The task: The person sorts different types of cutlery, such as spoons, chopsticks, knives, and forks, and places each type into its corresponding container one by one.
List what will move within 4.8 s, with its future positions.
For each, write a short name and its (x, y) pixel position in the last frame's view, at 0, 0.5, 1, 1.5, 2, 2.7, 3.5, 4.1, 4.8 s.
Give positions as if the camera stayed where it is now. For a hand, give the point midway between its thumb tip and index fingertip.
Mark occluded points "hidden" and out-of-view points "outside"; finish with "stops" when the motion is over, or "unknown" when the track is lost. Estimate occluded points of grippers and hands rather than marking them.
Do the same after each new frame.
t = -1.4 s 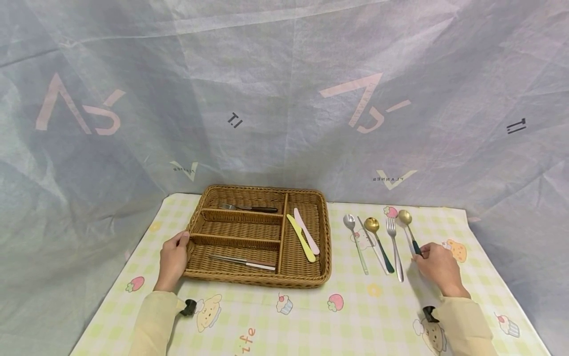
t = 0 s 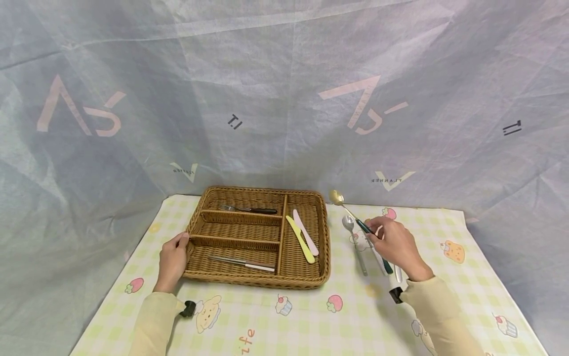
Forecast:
pale gold spoon with green handle: (352, 215) (320, 214) (289, 214) (265, 219) (250, 223) (244, 230) stops
right hand: (369, 232) (338, 228) (309, 225) (287, 227) (276, 229) (262, 230) (262, 229) (275, 235) (346, 255)

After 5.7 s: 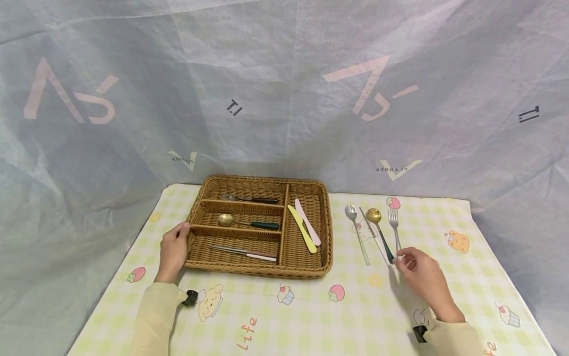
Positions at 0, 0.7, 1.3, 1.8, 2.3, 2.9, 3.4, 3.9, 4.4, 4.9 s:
silver fork: (397, 238) (397, 238) (397, 238) (397, 238) (397, 238) (398, 240) (404, 246) (409, 248) (411, 243) (404, 233)
right hand: (398, 258) (399, 248) (401, 251) (402, 252) (402, 253) (404, 256) (410, 261) (418, 264) (420, 260) (412, 251)

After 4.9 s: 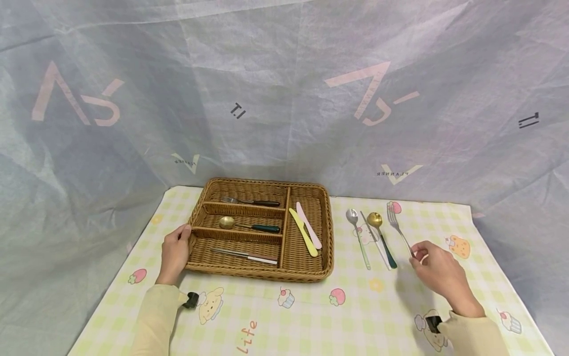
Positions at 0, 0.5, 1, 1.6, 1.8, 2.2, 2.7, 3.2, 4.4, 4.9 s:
silver fork: (405, 237) (390, 227) (373, 216) (331, 199) (316, 197) (296, 194) (271, 192) (255, 193) (247, 200) (249, 200)
right hand: (413, 255) (398, 240) (377, 222) (343, 209) (331, 208) (316, 203) (294, 194) (271, 191) (263, 198) (269, 201)

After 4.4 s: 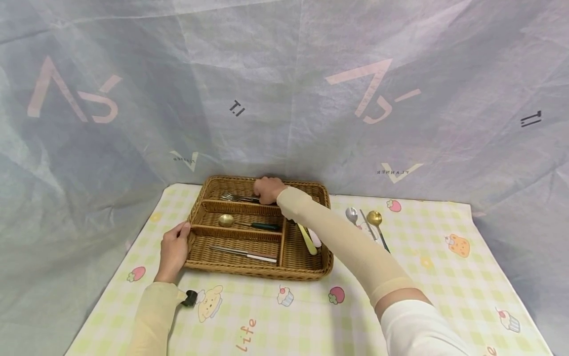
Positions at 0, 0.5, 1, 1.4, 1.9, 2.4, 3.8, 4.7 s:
right hand: (263, 197) (268, 200) (305, 207) (349, 219) (377, 238) (393, 246) (388, 247) (388, 249)

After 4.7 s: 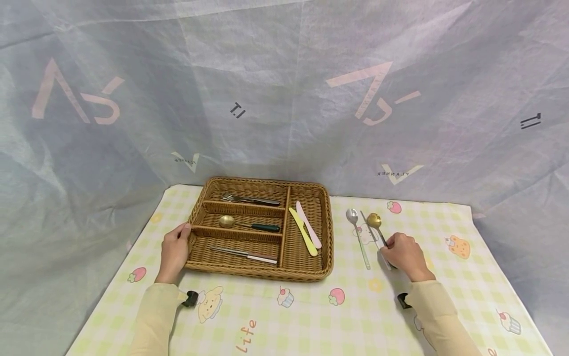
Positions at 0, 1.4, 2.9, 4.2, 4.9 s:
bright gold spoon with green handle: (383, 238) (400, 258) (356, 216) (277, 208) (249, 220)
right hand: (389, 250) (407, 268) (365, 226) (290, 211) (258, 217)

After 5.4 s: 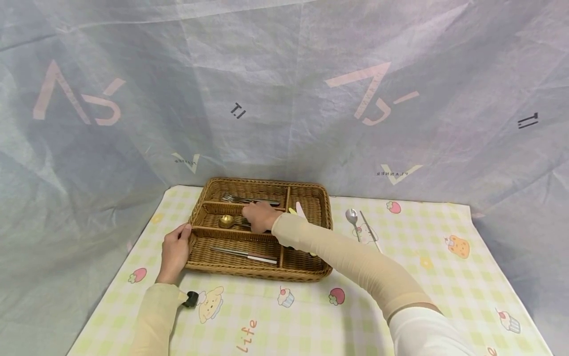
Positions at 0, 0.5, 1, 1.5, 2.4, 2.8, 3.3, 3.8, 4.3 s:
right hand: (252, 224) (254, 220) (297, 216) (361, 240) (380, 249) (383, 252) (383, 253) (384, 255) (388, 258)

